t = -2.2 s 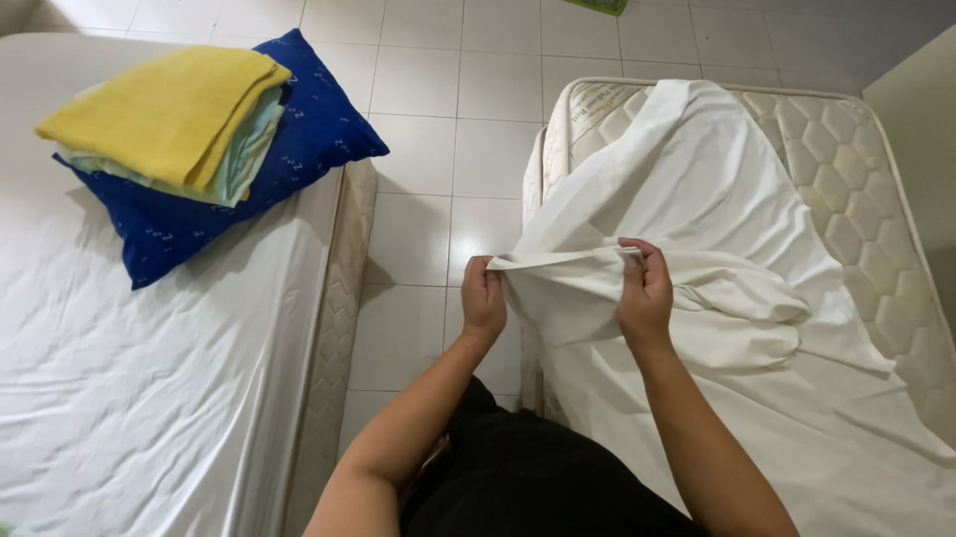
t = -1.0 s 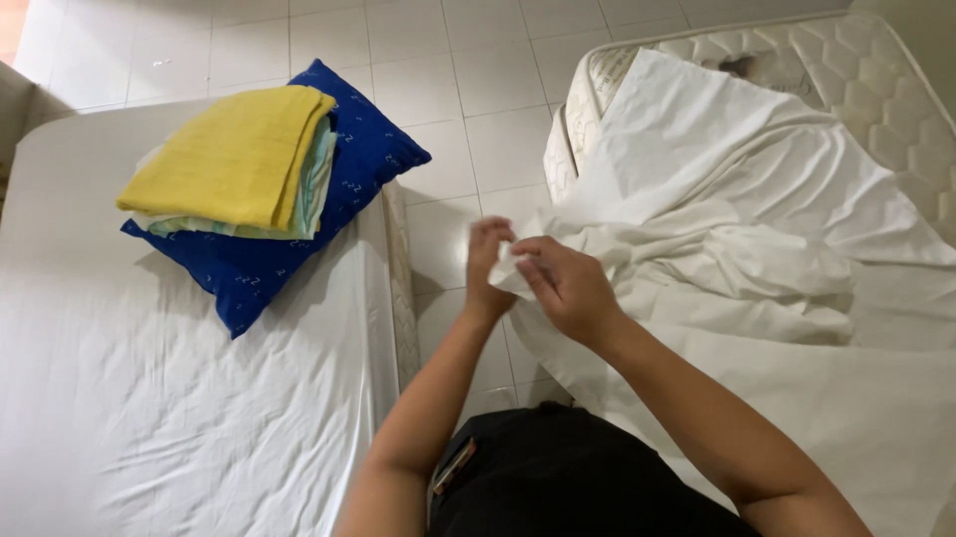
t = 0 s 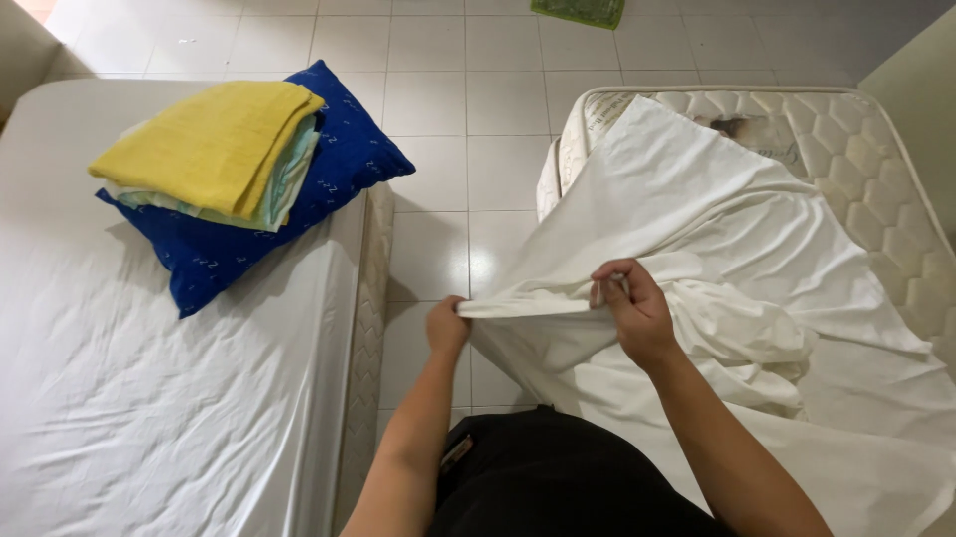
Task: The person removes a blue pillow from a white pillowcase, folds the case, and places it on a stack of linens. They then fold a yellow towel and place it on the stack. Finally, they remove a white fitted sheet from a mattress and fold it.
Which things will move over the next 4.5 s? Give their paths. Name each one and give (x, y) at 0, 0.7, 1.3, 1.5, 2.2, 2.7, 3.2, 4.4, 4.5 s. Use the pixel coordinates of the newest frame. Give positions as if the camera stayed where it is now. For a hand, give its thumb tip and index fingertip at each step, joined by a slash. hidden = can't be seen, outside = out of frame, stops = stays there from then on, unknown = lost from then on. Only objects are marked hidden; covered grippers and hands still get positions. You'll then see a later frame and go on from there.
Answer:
white bed sheet: (714, 306) (609, 289) (624, 314) (642, 319) (695, 321) (712, 314) (720, 300) (678, 262) (686, 264)
left hand: (467, 306)/(466, 300) (341, 179)/(328, 176) (436, 247)/(433, 237) (473, 266)/(484, 245) (544, 251)/(554, 241) (615, 255)/(623, 239) (594, 226)/(598, 213) (585, 165)/(597, 151) (607, 169)/(624, 154)
right hand: (606, 279)/(598, 276) (542, 296)/(553, 266) (479, 242)/(477, 240) (505, 247)/(503, 245) (601, 274)/(605, 269) (622, 273)/(647, 228) (626, 253)/(653, 225) (803, 277)/(823, 277) (751, 257)/(776, 248)

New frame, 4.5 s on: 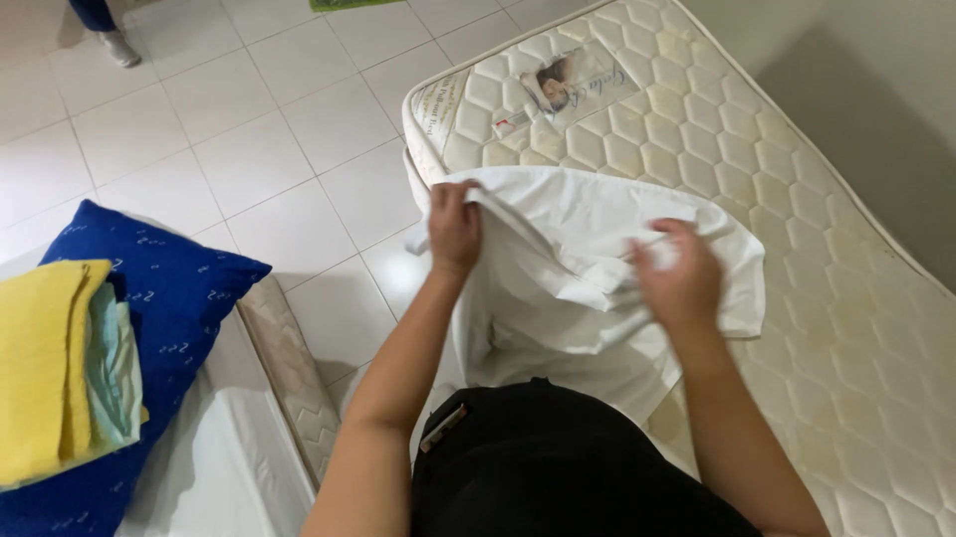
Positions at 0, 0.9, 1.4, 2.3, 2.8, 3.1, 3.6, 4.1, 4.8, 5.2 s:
white bed sheet: (583, 276) (607, 269) (562, 270) (604, 290) (636, 303) (644, 309) (638, 310) (646, 309) (646, 314) (644, 320)
left hand: (464, 206)/(472, 186) (475, 257)/(471, 243) (348, 241)/(339, 236) (525, 208)/(523, 204) (617, 257)/(623, 243) (565, 260)/(584, 227) (557, 266)/(554, 279) (604, 293)/(589, 270) (556, 265)/(551, 249) (562, 290)/(562, 291)
right hand: (636, 249)/(654, 230) (523, 263)/(514, 255) (581, 247)/(567, 234) (784, 327)/(815, 308) (690, 259)/(678, 240) (704, 241)/(704, 232) (708, 228)/(712, 228) (723, 224)/(724, 223) (688, 236)/(692, 235) (662, 252)/(670, 247)

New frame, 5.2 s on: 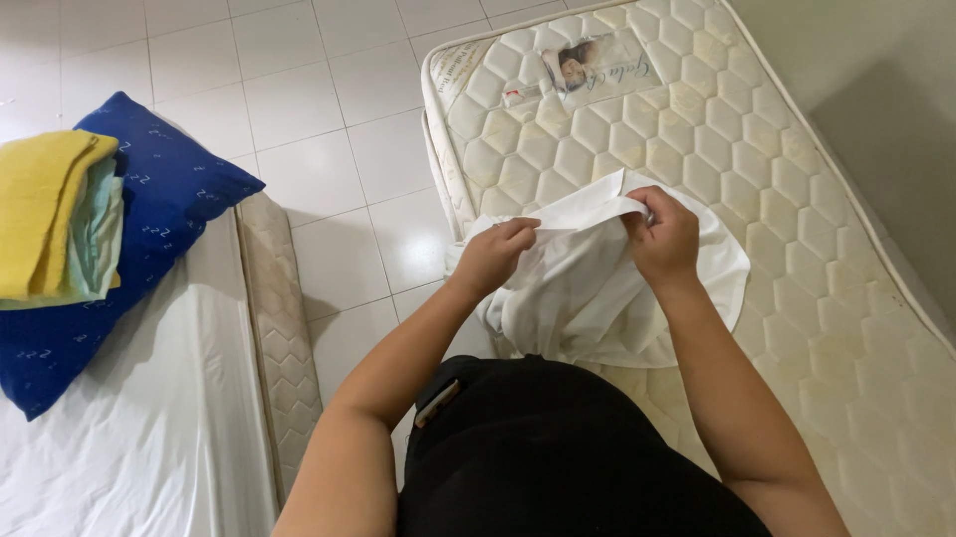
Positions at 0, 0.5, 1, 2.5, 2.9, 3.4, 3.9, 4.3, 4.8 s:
left hand: (526, 239)/(526, 240) (564, 265)/(554, 271) (510, 228)/(515, 221) (566, 239)/(565, 241) (547, 187)/(539, 184) (565, 206)/(558, 202) (560, 219)/(551, 194) (530, 226)/(526, 208) (472, 252)/(473, 247)
right hand: (615, 205)/(625, 202) (625, 205)/(634, 202) (660, 191)/(669, 202) (665, 222)/(646, 220) (657, 233)/(670, 210) (584, 208)/(588, 201) (594, 213)/(598, 211) (654, 276)/(677, 258) (581, 349)/(586, 338)

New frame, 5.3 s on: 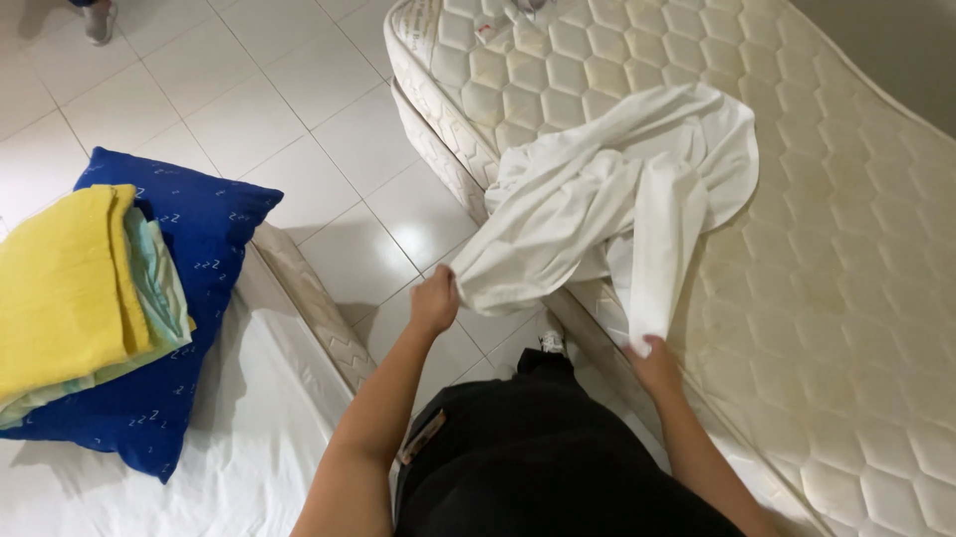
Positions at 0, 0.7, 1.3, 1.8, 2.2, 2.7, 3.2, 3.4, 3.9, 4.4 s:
white bed sheet: (620, 194) (611, 213) (603, 194) (598, 183) (601, 179) (603, 185) (623, 177) (624, 173) (649, 178) (668, 162)
left hand: (455, 274)/(452, 271) (471, 338)/(467, 310) (552, 239)/(550, 226) (557, 224)/(565, 216) (573, 253)/(567, 226) (572, 262)/(563, 235) (568, 240)/(561, 227) (577, 214)/(575, 202) (609, 163)/(590, 166) (609, 159)/(593, 149)
right hand: (633, 339)/(649, 329) (621, 384)/(624, 371) (609, 275)/(616, 257) (605, 248)/(587, 234) (589, 239)/(583, 228) (572, 245)/(577, 232) (575, 225)/(574, 217) (596, 198)/(594, 189) (622, 154)/(626, 150) (613, 152)/(616, 149)

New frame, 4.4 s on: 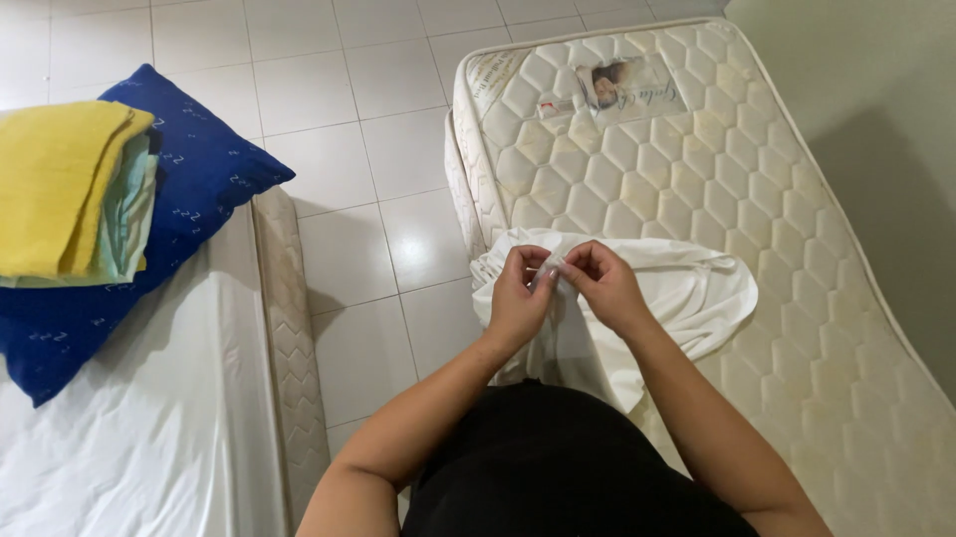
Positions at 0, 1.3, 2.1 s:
white bed sheet: (605, 298) (507, 250) (545, 252)
left hand: (556, 272)/(546, 257) (309, 128)/(288, 109) (471, 189)/(477, 180)
right hand: (564, 267)/(568, 265) (649, 266)/(667, 268) (645, 235)/(651, 210)

